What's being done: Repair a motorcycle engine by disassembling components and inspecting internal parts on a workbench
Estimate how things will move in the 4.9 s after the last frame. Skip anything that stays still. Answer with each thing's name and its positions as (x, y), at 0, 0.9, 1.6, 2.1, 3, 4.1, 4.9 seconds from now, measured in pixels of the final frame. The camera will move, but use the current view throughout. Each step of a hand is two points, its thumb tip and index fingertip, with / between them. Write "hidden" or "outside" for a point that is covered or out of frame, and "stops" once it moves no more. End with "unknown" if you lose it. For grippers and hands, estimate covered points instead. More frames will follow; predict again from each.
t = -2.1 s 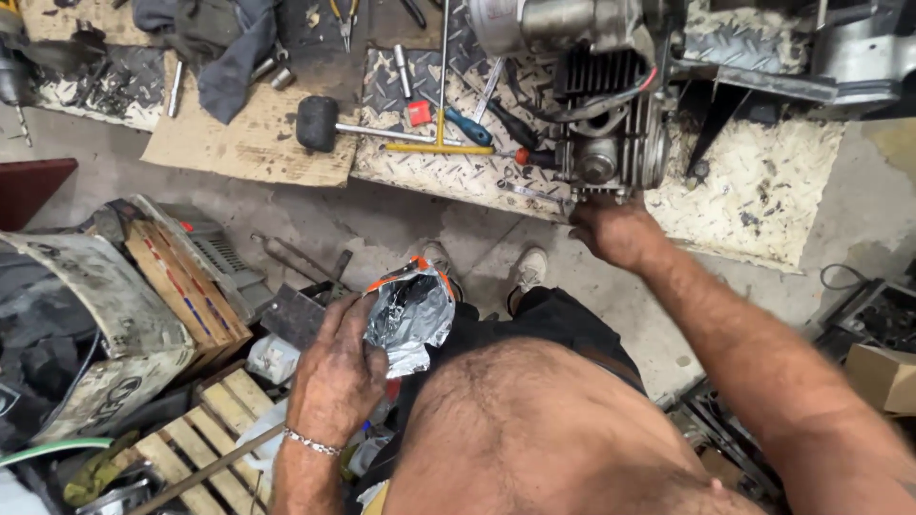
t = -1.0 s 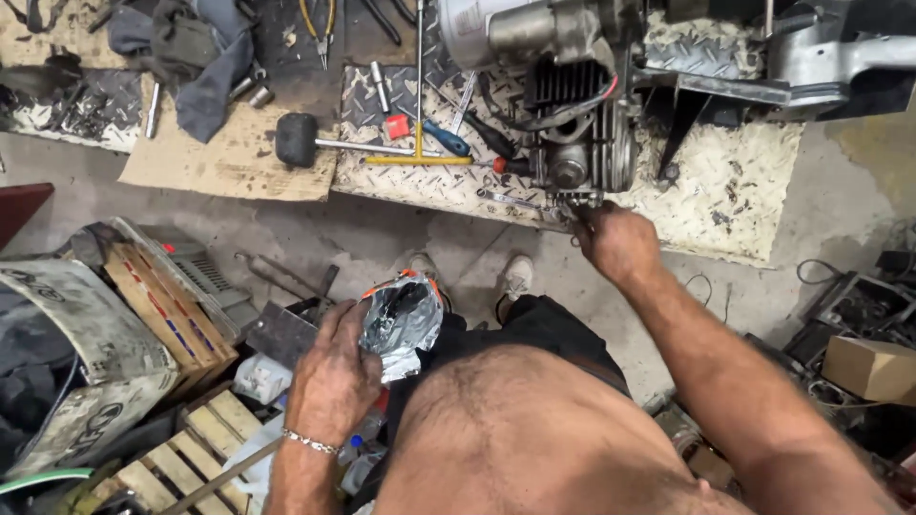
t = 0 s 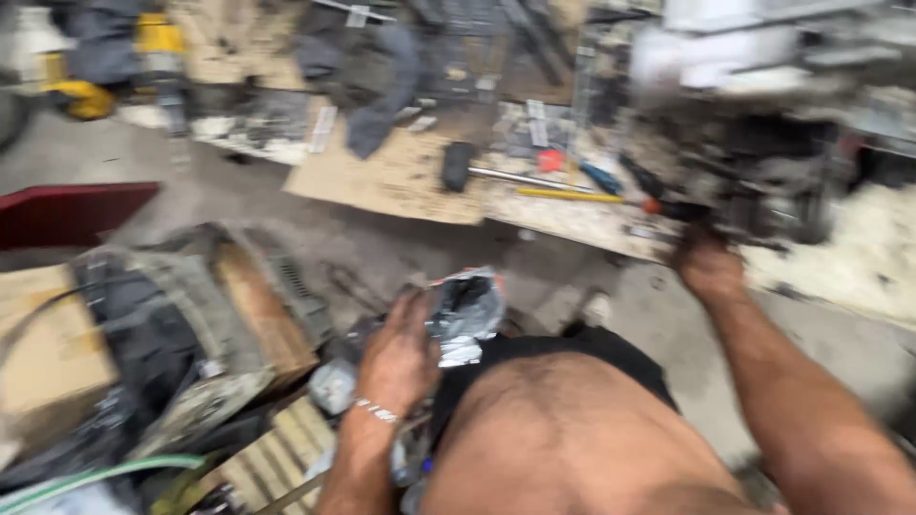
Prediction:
orange and silver foil bag: (465, 312) (316, 377) (336, 292) (480, 280) (603, 301) (542, 193) (559, 284)
left hand: (429, 346)/(436, 290) (309, 423)/(276, 383) (313, 333)/(299, 284) (415, 284)/(417, 252) (461, 82)/(458, 77) (473, 70)/(512, 69) (472, 67)/(480, 58)
right hand: (667, 253)/(684, 247) (291, 135)/(298, 104) (403, 251)/(400, 230) (528, 276)/(515, 269) (646, 322)/(649, 312) (570, 223)/(580, 210) (594, 317)/(604, 308)

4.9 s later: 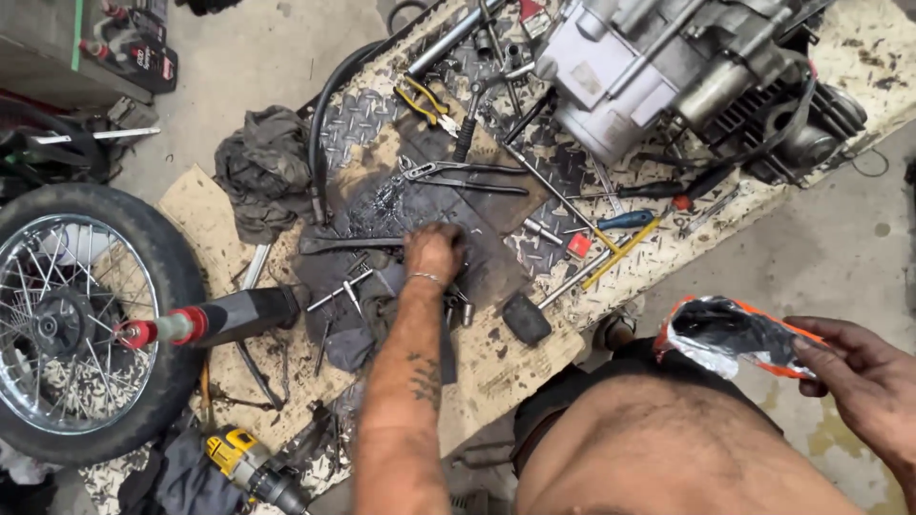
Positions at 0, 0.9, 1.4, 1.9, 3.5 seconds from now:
orange and silver foil bag: (730, 339) (693, 320) (730, 311) (811, 321) (684, 265)
left hand: (464, 246)/(461, 234) (612, 303)/(620, 293) (513, 182)/(496, 164) (506, 116)/(488, 106) (319, 347)/(329, 353)
right hand: (799, 342)/(790, 324) (754, 323)/(744, 306) (790, 304)/(781, 291) (883, 310)/(873, 292) (750, 247)/(725, 225)

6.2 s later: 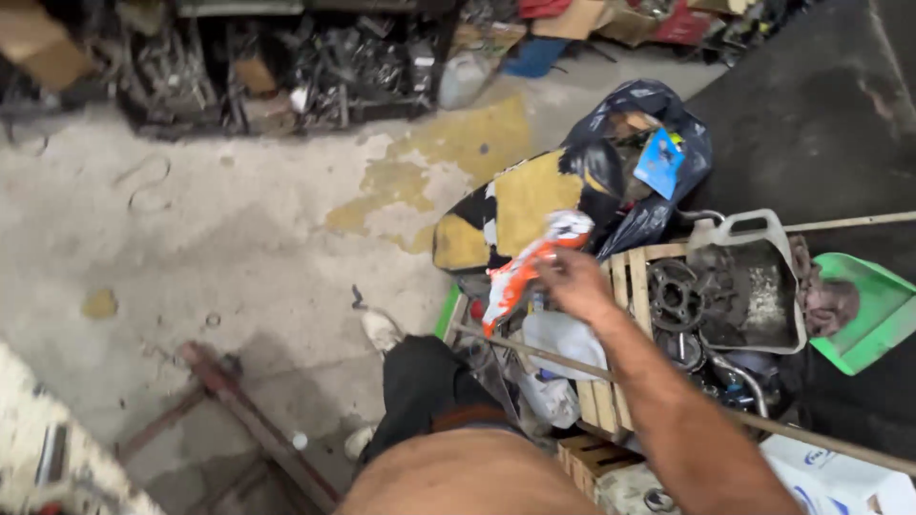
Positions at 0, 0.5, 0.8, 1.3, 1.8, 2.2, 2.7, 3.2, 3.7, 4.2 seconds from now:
orange and silver foil bag: (532, 269) (729, 90) (664, 97) hidden hidden hidden hidden hidden hidden hidden
long steel gearshift shaft: hidden hidden hidden (189, 299) outside outside outside outside outside outside
dark gearshift arm with spring: hidden hidden hidden (241, 319) (228, 392) outside outside outside outside outside
right hand: (535, 263)/(538, 271) (764, 112)/(760, 126) (663, 192)/(660, 187) (332, 372)/(261, 287) (282, 425)/(271, 414) outside outside outside outside outside

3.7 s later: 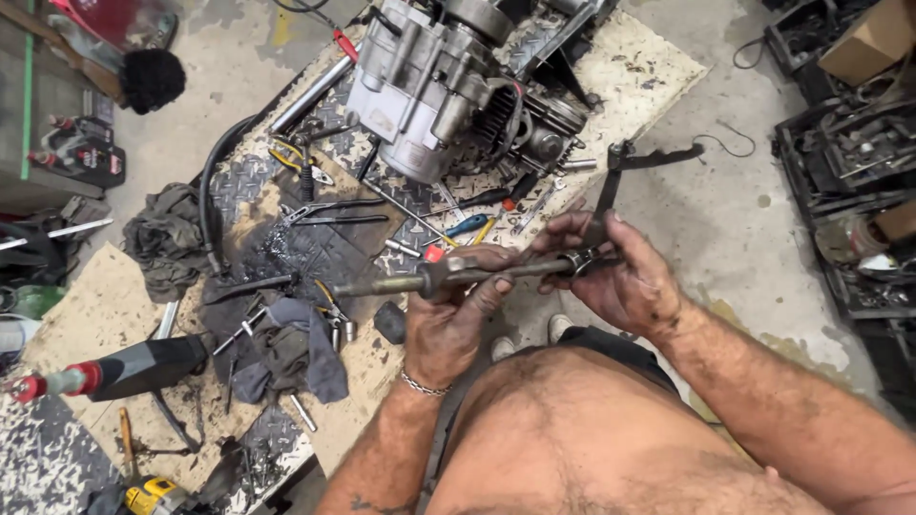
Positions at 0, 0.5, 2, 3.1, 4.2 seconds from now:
long steel gearshift shaft: (451, 278) (443, 271) (476, 317) (498, 331) (518, 335)
dark gearshift arm with spring: (607, 200) (604, 277) (571, 261) (540, 282) (547, 280)
left hand: (507, 280)/(501, 262) (490, 296)/(493, 276) (487, 316)/(496, 317) (514, 351)/(507, 317) (517, 340)/(532, 307)
right hand: (615, 220)/(549, 224) (596, 326)/(534, 305) (568, 266)/(500, 303) (525, 331)/(505, 323) (525, 342)/(540, 312)

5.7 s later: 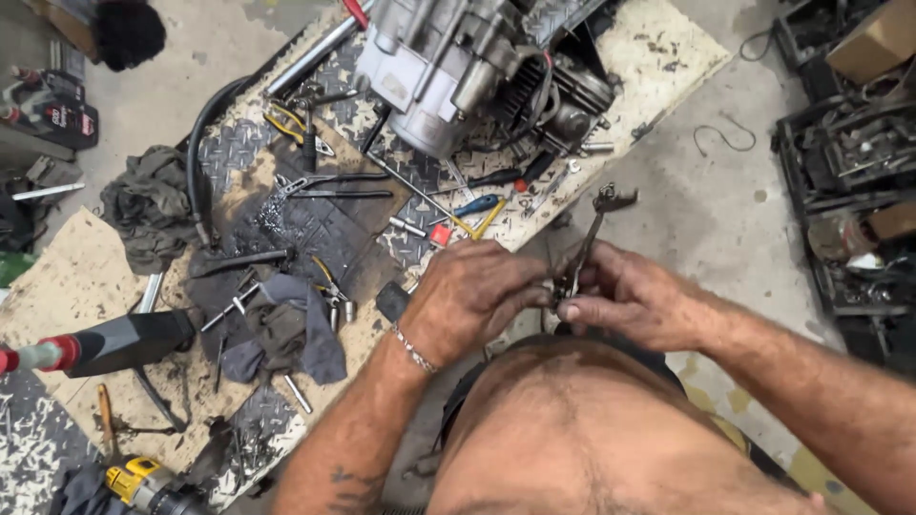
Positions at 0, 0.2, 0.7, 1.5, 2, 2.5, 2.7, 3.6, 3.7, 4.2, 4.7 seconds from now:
long steel gearshift shaft: (551, 290) (540, 295) (533, 295) (519, 314) (568, 307) (574, 286) (568, 287) (396, 350) (405, 362) (387, 388) (368, 395)
dark gearshift arm with spring: (588, 243) (577, 252) (567, 245) (568, 254) (553, 255) (544, 241) (539, 248) (358, 295) (361, 312) (354, 369) (321, 356)
dark green-handled screwdriver: (494, 177) (494, 177) (494, 177) (494, 177) (494, 177) (494, 177) (494, 177) (494, 177) (494, 177) (480, 180) (484, 279)
left hand: (548, 290)/(554, 269) (545, 299)/(555, 276) (539, 308)/(546, 278) (539, 338)/(518, 303) (531, 329)/(515, 301) (542, 322)/(514, 302) (541, 317)/(516, 301) (413, 328)/(406, 311) (420, 341)/(408, 328) (429, 386)/(398, 350) (400, 376)/(376, 342)
right hand: (556, 315)/(560, 289) (548, 321)/(559, 298) (538, 318)/(544, 295) (565, 330)/(579, 301) (574, 319)/(581, 300) (591, 317)/(570, 275) (590, 309)/(566, 276) (570, 226)/(580, 211) (533, 251)/(534, 239) (503, 197)/(482, 187) (518, 294)/(491, 267)

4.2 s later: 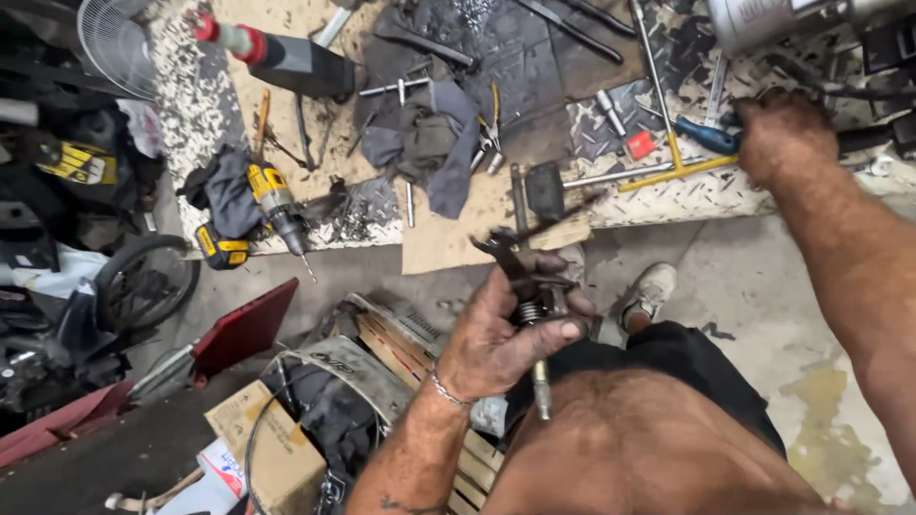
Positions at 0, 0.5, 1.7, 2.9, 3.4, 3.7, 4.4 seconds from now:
long steel gearshift shaft: (530, 300) (516, 302) (524, 305) (487, 290) (491, 304) (470, 288) (512, 303)
dark gearshift arm with spring: (510, 260) (494, 234) (509, 259) (431, 273) (422, 256) (417, 246) (479, 312)
dark green-handled screwdriver: (759, 112) (747, 300) (645, 431) (654, 423) (661, 424) (699, 423) outside
left hand: (574, 330)/(563, 271) (562, 312)/(555, 256) (584, 329)/(575, 269) (523, 321)/(519, 259) (505, 346)/(523, 276) (513, 304)/(515, 242) (565, 388)/(541, 297)
right hand: (758, 146)/(740, 116) (729, 300)/(721, 248) (670, 369)/(660, 317) (657, 369)/(655, 293) (653, 349)/(654, 288) (646, 385)/(666, 289) (596, 500)/(587, 284)

